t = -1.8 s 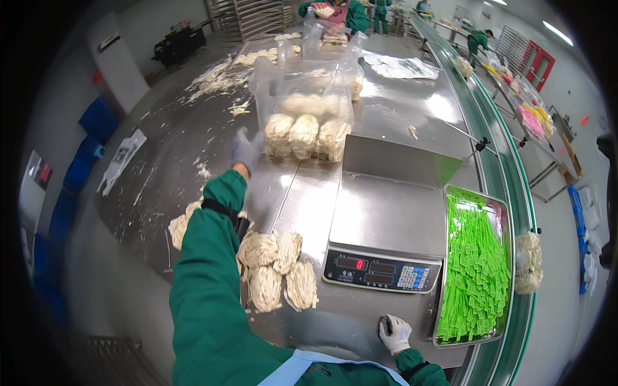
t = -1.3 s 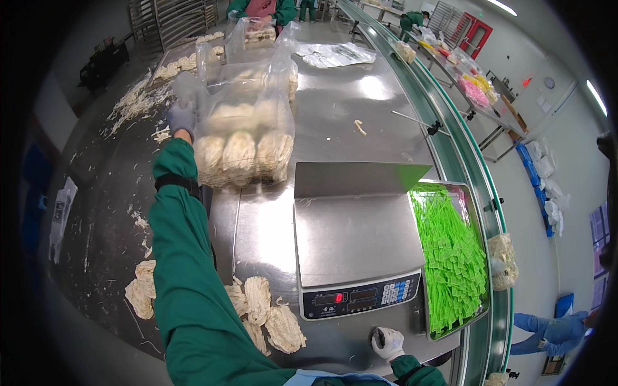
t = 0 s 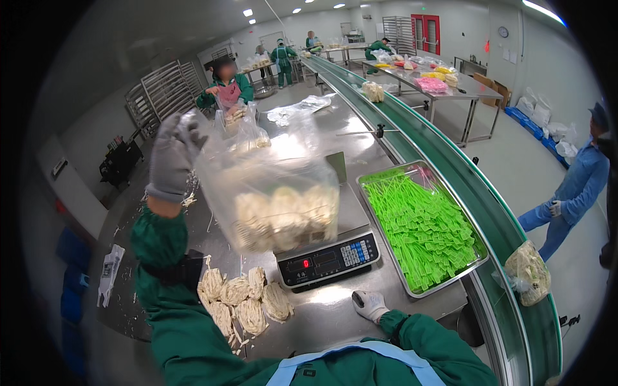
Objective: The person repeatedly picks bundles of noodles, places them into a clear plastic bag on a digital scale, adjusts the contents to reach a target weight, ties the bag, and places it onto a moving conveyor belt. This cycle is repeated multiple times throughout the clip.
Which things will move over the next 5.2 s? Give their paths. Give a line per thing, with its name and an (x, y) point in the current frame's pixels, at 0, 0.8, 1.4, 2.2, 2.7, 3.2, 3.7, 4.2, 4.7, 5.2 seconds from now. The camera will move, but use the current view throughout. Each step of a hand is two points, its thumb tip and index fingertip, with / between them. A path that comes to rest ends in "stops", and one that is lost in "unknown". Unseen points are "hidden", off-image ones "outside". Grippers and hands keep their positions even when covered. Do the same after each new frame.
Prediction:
clear plastic bag of noodles: (282, 207) (305, 204) (305, 204) (296, 213) (346, 290) (310, 254) (303, 222) (301, 228) (301, 221) (328, 311)
left hand: (170, 126)/(182, 123) (268, 326)/(258, 321) (290, 311)/(268, 301) (250, 263)/(219, 251) (296, 216)/(297, 207) (213, 150)/(219, 146) (217, 169)/(219, 162) (223, 163)/(178, 135) (225, 161)/(224, 150) (316, 237)/(324, 237)
right hand: (354, 300)/(356, 297) (358, 302)/(358, 296) (349, 267)/(350, 254) (309, 131)/(304, 133) (414, 212)/(403, 212) (393, 111)/(383, 110) (378, 117)/(374, 112) (358, 107)/(377, 81) (322, 133)/(322, 130) (342, 250)/(339, 231)

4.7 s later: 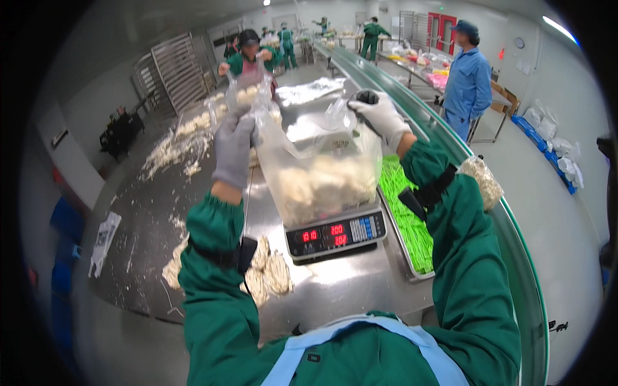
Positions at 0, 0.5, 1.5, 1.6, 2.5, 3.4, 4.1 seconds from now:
clear plastic bag of noodles: (325, 181) (342, 277) (340, 288) (344, 286) (345, 286) (351, 287) (359, 279)
left hand: (251, 116)/(249, 107) (338, 199)/(345, 200) (324, 299)/(318, 265) (351, 290)/(345, 261) (342, 297)/(338, 279) (356, 279)/(358, 262) (354, 277)/(360, 275)
right hand: (348, 102)/(348, 100) (363, 213)/(361, 194) (364, 269)/(363, 258) (362, 272)/(360, 261) (340, 290)/(334, 274) (376, 254)/(360, 207) (391, 255)/(378, 237)

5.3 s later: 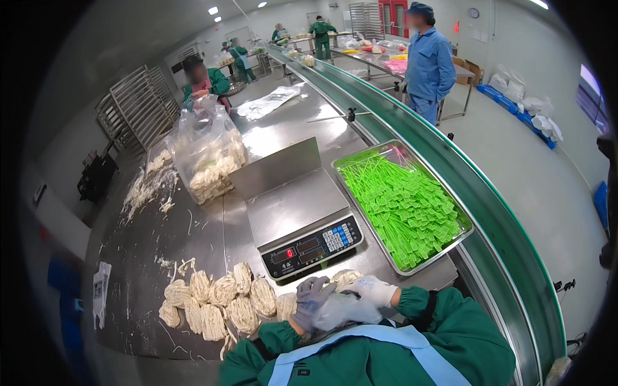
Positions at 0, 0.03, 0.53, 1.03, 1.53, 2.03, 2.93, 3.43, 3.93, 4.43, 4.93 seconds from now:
clear plastic bag of noodles: (338, 294) (338, 294) (326, 298) (322, 297) (327, 305) (330, 301) (331, 297) (333, 308) (331, 314) (363, 303) (524, 257)
green plastic tie: hidden hidden hidden (298, 336) (323, 289) (317, 294) (317, 290) (328, 282) (342, 273) (357, 261) (455, 266)
left hand: (330, 297)/(333, 285) (330, 297)/(334, 286) (310, 295)/(310, 289) (308, 292)/(308, 286) (316, 294)/(319, 295) (314, 299)/(319, 298) (313, 303)/(320, 291) (323, 306)/(321, 296) (334, 305)/(333, 292) (344, 281)/(345, 264) (494, 277)/(493, 277)
right hand: (347, 303)/(344, 294) (344, 306)/(339, 297) (353, 294)/(353, 282) (313, 330)/(293, 313) (342, 281)/(334, 289) (326, 308)/(339, 320) (316, 297)/(316, 284) (323, 278)/(329, 272) (302, 263)/(309, 261) (401, 307)/(396, 310) (516, 280)/(511, 268)

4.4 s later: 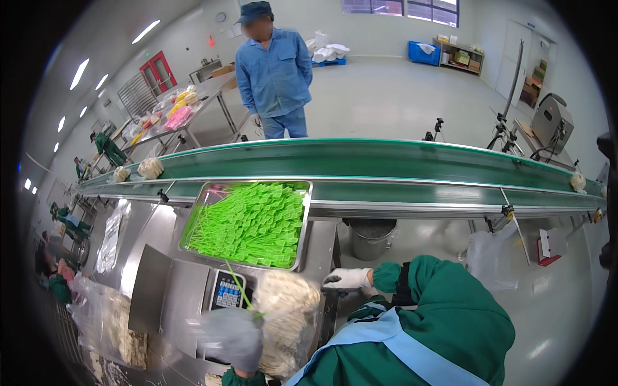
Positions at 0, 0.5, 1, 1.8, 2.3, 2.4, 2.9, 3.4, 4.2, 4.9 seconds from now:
clear plastic bag of noodles: (282, 320) (367, 156) (389, 160) (419, 158) hidden hidden hidden hidden hidden hidden
clear plastic bag of noodles: (116, 330) (116, 330) (116, 330) (116, 330) (116, 330) (116, 330) (116, 330) (131, 332) (174, 370) outside
clear plastic bag of noodles: (111, 311) (111, 311) (111, 311) (111, 311) (111, 311) (111, 311) (111, 311) (110, 311) (134, 339) (148, 371)
green plastic tie: (247, 299) (327, 219) (366, 178) (410, 180) hidden hidden hidden hidden hidden hidden
left hand: (255, 321)/(240, 310) (360, 193)/(359, 194) (394, 175)/(396, 169) (301, 264)/(292, 262) (178, 347)/(174, 340) (167, 364)/(166, 358) (103, 345)/(94, 338) (103, 330)/(93, 323) (146, 372)/(142, 369) outside
right hand: (321, 288)/(325, 292) (380, 175)/(368, 172) (415, 151)/(404, 154) (410, 169)/(410, 160) (311, 314)/(311, 307) (298, 316)/(300, 309) (306, 311)/(304, 306) (312, 310)/(314, 305) (288, 310)/(293, 307) (280, 311)/(282, 307)

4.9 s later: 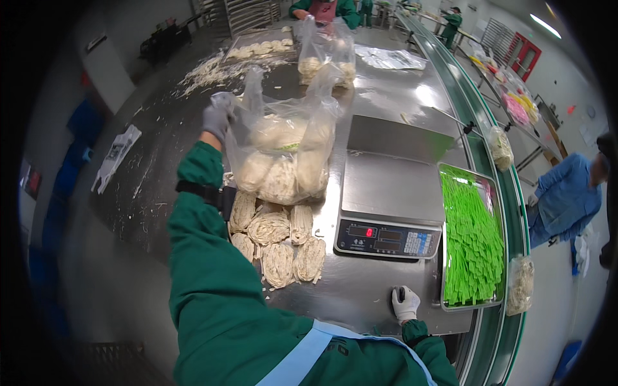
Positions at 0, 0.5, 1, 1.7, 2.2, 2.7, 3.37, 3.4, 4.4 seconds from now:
clear plastic bag of noodles: (280, 169) (333, 161) (418, 189) (409, 183) (447, 267) (390, 301) (382, 247) (381, 243) (393, 243)
left hand: (238, 93)/(242, 97) outside (318, 76)/(314, 63) (384, 71)/(344, 36) (573, 246)/(536, 259) (396, 381)/(405, 379) (380, 249)/(380, 243) (376, 243)/(375, 236) (443, 251)/(458, 243)
right hand: (393, 291)/(397, 292) (388, 288)/(392, 289) (387, 284)/(391, 285) (395, 285)/(397, 283) (468, 271)/(498, 251) (483, 286)/(499, 272) (481, 251)/(481, 239) (488, 251)/(486, 239) (451, 257)/(466, 217)

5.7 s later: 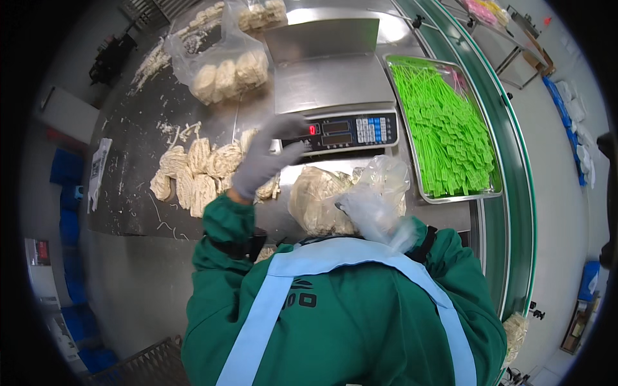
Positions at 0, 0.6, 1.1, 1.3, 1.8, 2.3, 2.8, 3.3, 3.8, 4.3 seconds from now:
clear plastic bag of noodles: (343, 198) (339, 201) (345, 203) (354, 201) (359, 196) (350, 196) (349, 194) (346, 196) (345, 196) (351, 192)
green plastic tie: hidden hidden hidden hidden hidden (469, 177) (476, 187) (353, 183) (334, 206) (346, 179)
left hand: (307, 152)/(303, 123) (319, 171)/(321, 175) (320, 187)/(322, 166) (338, 212)/(345, 179) (337, 209)/(337, 181) (337, 201)/(341, 180) (337, 200)/(342, 186) (342, 192)/(339, 184) (344, 185)/(345, 180) (343, 184)/(350, 180)
right hand: (351, 214)/(343, 204) (337, 204)/(330, 195) (337, 200)/(334, 189) (335, 214)/(331, 194) (326, 229)/(312, 211) (463, 177)/(471, 174) (475, 187)/(479, 190) (384, 214)/(386, 203) (353, 217)/(353, 207) (349, 196)/(348, 212)

